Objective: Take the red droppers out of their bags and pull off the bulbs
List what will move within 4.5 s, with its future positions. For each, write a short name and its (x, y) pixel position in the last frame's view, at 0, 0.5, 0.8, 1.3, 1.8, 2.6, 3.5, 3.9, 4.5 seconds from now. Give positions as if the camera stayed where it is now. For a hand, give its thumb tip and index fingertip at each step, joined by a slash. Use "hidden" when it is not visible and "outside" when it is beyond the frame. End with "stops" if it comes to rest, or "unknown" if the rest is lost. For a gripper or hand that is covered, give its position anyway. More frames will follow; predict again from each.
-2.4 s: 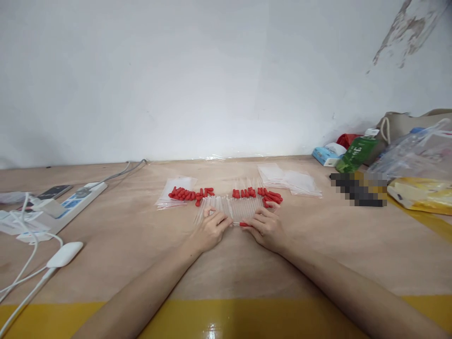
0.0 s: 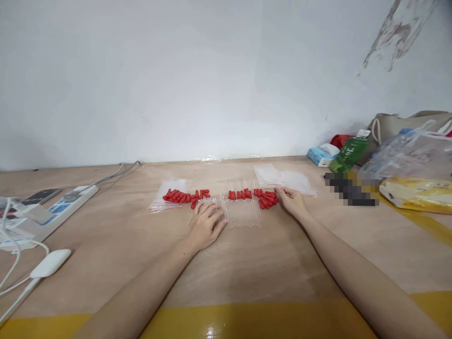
red dropper bulb: hidden hidden hidden (254, 193) (241, 223) (275, 191) (275, 190) hidden hidden
clear dropper tube: hidden hidden hidden (245, 186) (229, 222) (213, 201) hidden hidden hidden
left hand: (225, 221)/(226, 213) (228, 227)/(230, 213) (226, 226)/(230, 215) (221, 219)/(224, 202) (224, 222)/(226, 222) (209, 209)/(216, 200) (222, 217)/(223, 208) (226, 228)/(227, 212) (223, 222)/(225, 206)
right hand: (278, 188)/(275, 193) (253, 190)/(261, 193) (254, 190)/(259, 195) (254, 195)/(254, 196) (240, 225)/(240, 220) (275, 195)/(271, 187) (274, 184)/(275, 188) (247, 192)/(252, 195) (252, 184)/(253, 189)

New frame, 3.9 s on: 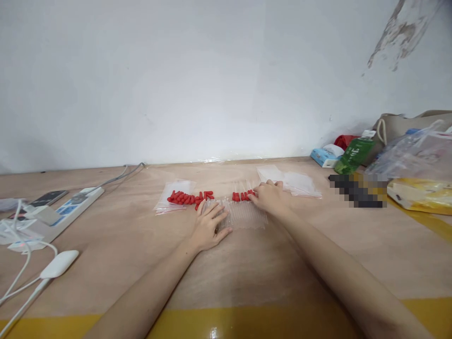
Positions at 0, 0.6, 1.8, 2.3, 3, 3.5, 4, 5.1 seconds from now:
red dropper bulb: hidden (255, 184) (240, 224) (257, 208) (274, 190) (275, 194) hidden hidden
clear dropper tube: hidden (252, 176) (230, 224) (217, 211) (233, 211) hidden hidden hidden
left hand: (232, 229)/(232, 213) (228, 223)/(230, 208) (223, 222)/(228, 222) (210, 215)/(216, 210) (236, 220)/(240, 212) (229, 225)/(231, 215) (238, 233)/(245, 219) (224, 216)/(228, 202)
right hand: (251, 193)/(256, 197) (256, 185)/(257, 190) (246, 223)/(246, 226) (261, 210)/(256, 208) (278, 193)/(279, 192) (278, 193)/(279, 192) (238, 196)/(240, 195) (248, 211)/(240, 206)

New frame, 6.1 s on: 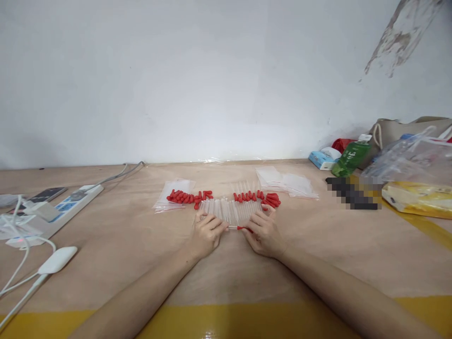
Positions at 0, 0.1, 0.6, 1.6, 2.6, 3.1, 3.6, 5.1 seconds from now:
red dropper bulb: (241, 228) (254, 218) (280, 184) hidden hidden hidden hidden hidden
clear dropper tube: (230, 228) (219, 220) (225, 203) hidden hidden hidden hidden hidden
red dropper bulb: hidden hidden hidden hidden hidden (240, 186) (243, 224) (283, 187)
clear dropper tube: hidden hidden hidden hidden hidden (236, 178) (233, 225) (203, 209)
left hand: (222, 225)/(225, 226) (216, 222)/(221, 221) (224, 208)/(230, 207) (221, 223)/(224, 219) (218, 222)/(222, 220) (217, 220)/(220, 211) (227, 228)/(230, 225) (204, 212)/(205, 208)
right hand: (246, 227)/(246, 228) (253, 219)/(252, 219) (284, 188)/(285, 185) (249, 195)/(250, 198) (237, 195)/(242, 196) (241, 187)/(243, 192) (246, 228)/(243, 225) (287, 192)/(287, 191)

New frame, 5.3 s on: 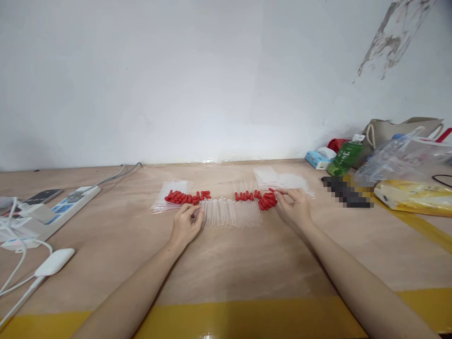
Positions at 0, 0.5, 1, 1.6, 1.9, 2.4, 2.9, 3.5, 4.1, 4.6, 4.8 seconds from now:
red dropper bulb: hidden hidden hidden (242, 200) (241, 227) (242, 229) (259, 206) (277, 191) (277, 188) hidden hidden
clear dropper tube: hidden hidden hidden (232, 197) (230, 228) (226, 229) (205, 210) hidden hidden hidden hidden
red dropper bulb: hidden hidden hidden hidden hidden hidden hidden hidden hidden (204, 206) (177, 194)
left hand: (202, 211)/(203, 207) (201, 209)/(202, 207) (197, 209)/(199, 206) (200, 209)/(191, 192) (222, 231)/(227, 224) (214, 228)/(217, 229) (202, 208)/(210, 199) (210, 237)/(213, 209) (209, 211)/(211, 199) (206, 206)/(210, 209) (179, 196)/(180, 191)
right hand: (277, 193)/(275, 192) (269, 195)/(271, 192) (234, 193)/(238, 193) (239, 201)/(239, 201) (241, 227)/(240, 228) (247, 227)/(247, 229) (263, 212)/(256, 202) (281, 197)/(282, 194) (282, 190)/(282, 189) (214, 219)/(216, 217) (239, 196)/(240, 198)

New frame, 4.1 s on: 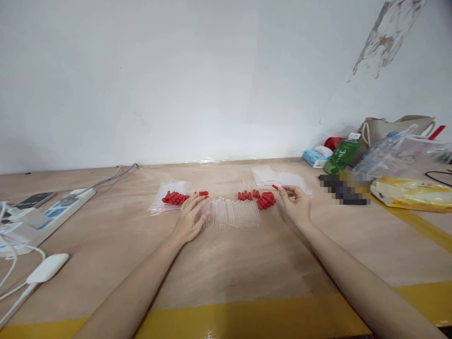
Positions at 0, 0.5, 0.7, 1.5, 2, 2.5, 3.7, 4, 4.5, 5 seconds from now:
red dropper bulb: hidden hidden hidden hidden (236, 212) (238, 227) (270, 192) (278, 190) (271, 190) hidden
clear dropper tube: hidden hidden hidden hidden (222, 207) (226, 227) (210, 209) hidden hidden hidden
red dropper bulb: hidden (203, 206) (176, 195) hidden hidden hidden hidden hidden hidden hidden
left hand: (208, 212)/(210, 200) (205, 207)/(209, 210) (177, 197)/(178, 192) (190, 203)/(189, 199) (209, 218)/(214, 205) (218, 228)/(222, 227) (218, 222)/(216, 208) (221, 231)/(222, 212) stops
right hand: (281, 189)/(281, 188) (213, 220)/(215, 217) (238, 196)/(239, 198) (240, 193)/(244, 197) (240, 213)/(239, 212) (238, 227)/(237, 226) (272, 197)/(273, 195) (281, 190)/(283, 192) (273, 186)/(271, 189) (250, 191)/(254, 195)

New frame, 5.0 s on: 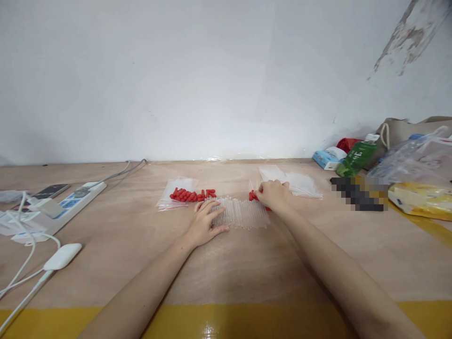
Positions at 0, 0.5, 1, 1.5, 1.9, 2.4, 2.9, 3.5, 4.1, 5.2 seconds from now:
red dropper bulb: hidden hidden (244, 189) (243, 224) (241, 225) (257, 216) (284, 183) (279, 191) hidden hidden
clear dropper tube: hidden hidden (240, 181) (232, 224) (230, 225) (207, 210) (207, 210) hidden hidden hidden
left hand: (228, 229)/(227, 209) (227, 231)/(227, 210) (224, 223)/(223, 204) (226, 224)/(230, 219) (222, 226)/(227, 225) (205, 213)/(211, 210) (206, 212)/(210, 207) (207, 212)/(209, 207) (207, 213)/(210, 208) (229, 230)/(232, 223)
right hand: (258, 190)/(261, 195) (246, 195)/(251, 194) (248, 189)/(249, 192) (243, 225)/(241, 221) (243, 226)/(244, 226) (257, 216)/(256, 217) (286, 187)/(288, 181) (278, 187)/(278, 191) (260, 192)/(264, 192) (245, 225)/(240, 221)

